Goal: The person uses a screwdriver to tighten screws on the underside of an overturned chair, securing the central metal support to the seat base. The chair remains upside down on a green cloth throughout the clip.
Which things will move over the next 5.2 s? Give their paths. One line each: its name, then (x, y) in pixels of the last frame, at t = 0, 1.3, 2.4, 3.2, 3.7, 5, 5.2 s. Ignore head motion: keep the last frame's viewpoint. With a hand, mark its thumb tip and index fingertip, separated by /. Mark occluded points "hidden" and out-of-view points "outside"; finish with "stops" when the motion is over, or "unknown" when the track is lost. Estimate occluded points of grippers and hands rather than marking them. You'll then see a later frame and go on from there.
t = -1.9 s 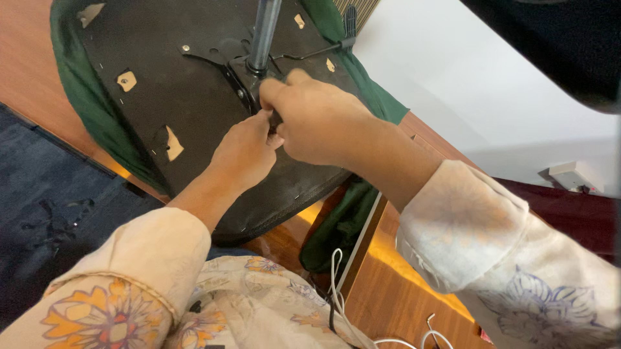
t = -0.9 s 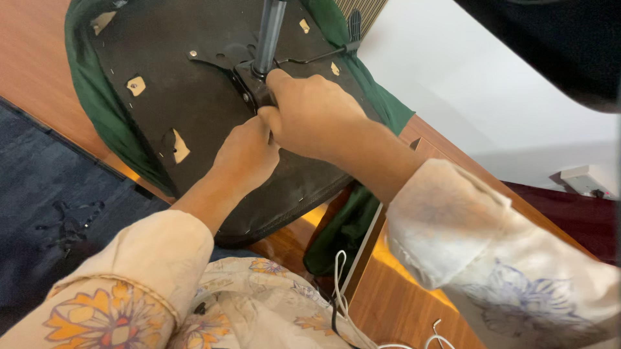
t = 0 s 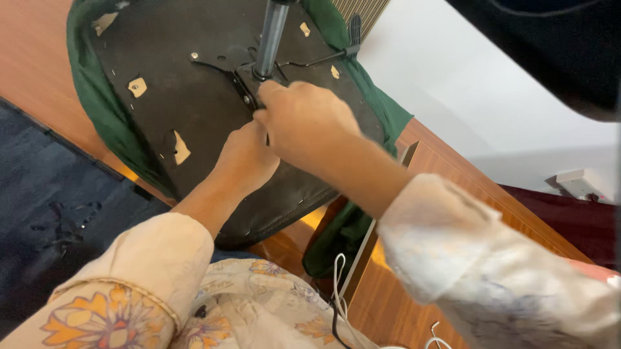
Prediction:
left hand: (279, 135)/(273, 133) (275, 141)/(273, 129) (270, 126)/(264, 113) (279, 133)/(276, 126) (285, 141)/(273, 120) (278, 142)/(276, 126) (276, 136)/(276, 117)
right hand: (261, 121)/(278, 111) (264, 104)/(281, 95) (271, 122)/(282, 107) (271, 112)/(290, 102) (266, 113)/(284, 101) (267, 115)/(289, 107) (268, 122)/(287, 103)

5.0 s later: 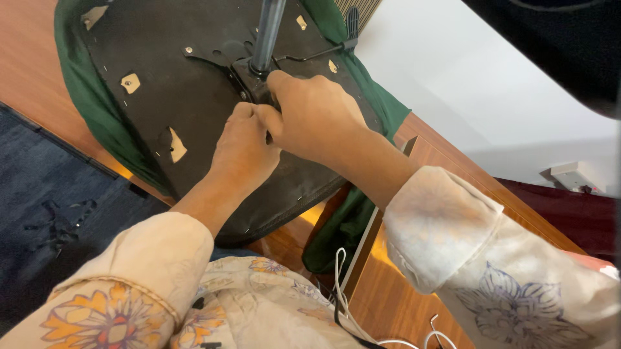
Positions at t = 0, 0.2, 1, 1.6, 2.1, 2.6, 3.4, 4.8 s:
left hand: (275, 140)/(272, 124) (273, 135)/(272, 116) (280, 132)/(274, 119) (283, 128)/(277, 113) (276, 132)/(271, 130) (269, 133)/(272, 130) (275, 136)/(273, 130) (269, 130)/(267, 119)
right hand: (263, 113)/(284, 105) (263, 120)/(283, 101) (282, 135)/(281, 109) (283, 131)/(285, 104) (266, 113)/(288, 102) (263, 112)/(284, 96) (275, 118)/(290, 101) (265, 109)/(278, 99)

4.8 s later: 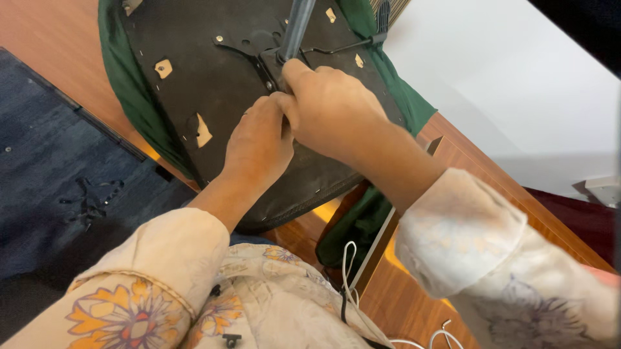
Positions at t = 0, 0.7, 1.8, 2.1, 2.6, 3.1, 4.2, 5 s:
black round chair tension knob: hidden (293, 103) hidden hidden (291, 111) (292, 115) stops
right hand: (287, 102)/(300, 93) (293, 115)/(299, 101) (279, 109)/(285, 92) (292, 119)/(286, 96) (291, 125)/(289, 106) (296, 125)/(291, 107) (295, 134)/(283, 111) (285, 123)/(284, 103)

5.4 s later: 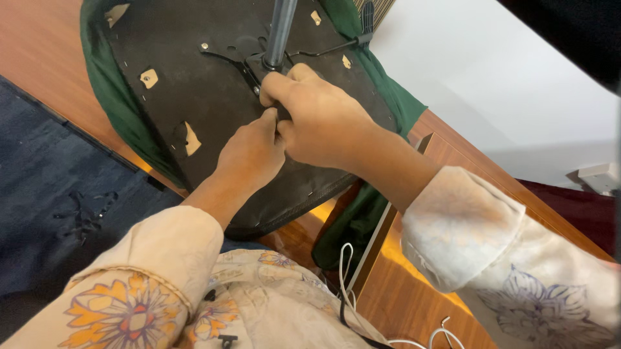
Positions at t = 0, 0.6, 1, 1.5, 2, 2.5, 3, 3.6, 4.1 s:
black round chair tension knob: (283, 112) (280, 112) (282, 108) (282, 104) (283, 100) (280, 97) (277, 94) hidden hidden
left hand: (279, 134)/(272, 120) (277, 132)/(272, 116) (282, 133)/(273, 114) (277, 133)/(271, 118) (276, 119)/(273, 115) (283, 121)/(275, 118) (274, 120)/(277, 116) (274, 124)/(277, 99) (271, 132)/(265, 128)
right hand: (285, 126)/(271, 104) (280, 128)/(273, 110) (277, 124)/(278, 101) (268, 111)/(267, 90) (283, 114)/(276, 92) (272, 102)/(277, 83) (269, 104)/(282, 80) (281, 120)/(295, 102) (256, 111)/(276, 90)

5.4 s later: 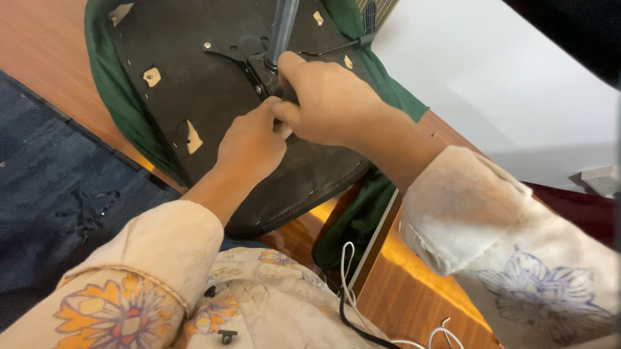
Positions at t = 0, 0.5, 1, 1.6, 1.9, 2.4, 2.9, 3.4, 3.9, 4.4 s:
left hand: (288, 126)/(282, 115) (275, 128)/(278, 116) (277, 124)/(275, 105) (282, 125)/(272, 110) (282, 125)/(272, 103) (278, 127)/(269, 119) (282, 129)/(275, 110) (283, 128)/(273, 107) (284, 137)/(271, 123) (265, 175)/(255, 142)
right hand: (273, 108)/(291, 83) (276, 108)/(288, 94) (277, 111)/(266, 95) (270, 111)/(266, 99) (269, 112)/(262, 97) (254, 102)/(268, 83) (276, 122)/(262, 99) (273, 119)/(264, 97) (265, 110)/(285, 94) (285, 101)/(289, 85)

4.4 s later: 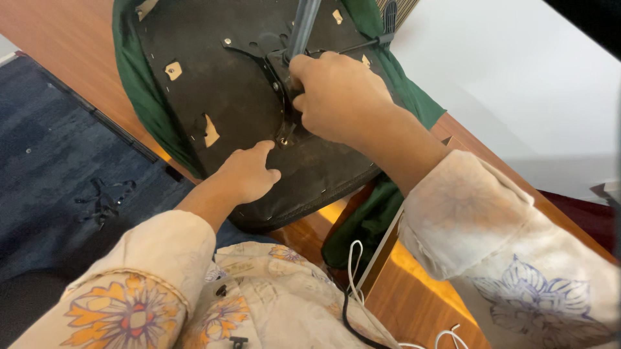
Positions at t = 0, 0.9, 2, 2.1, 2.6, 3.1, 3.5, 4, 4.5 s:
black round chair tension knob: (300, 89) hidden hidden hidden (297, 96) (315, 93) (318, 93) stops
left hand: (276, 175)/(267, 142) (269, 188)/(272, 150) (272, 184)/(272, 149) (275, 180)/(272, 143) (269, 188)/(272, 150) stops
right hand: (300, 103)/(305, 87) (283, 104)/(297, 84) (291, 113)/(289, 87) (287, 107)/(296, 82) (307, 113)/(289, 80) (312, 91)/(328, 79) (321, 103)/(329, 78) (337, 113)/(332, 79) (317, 91)/(340, 78)

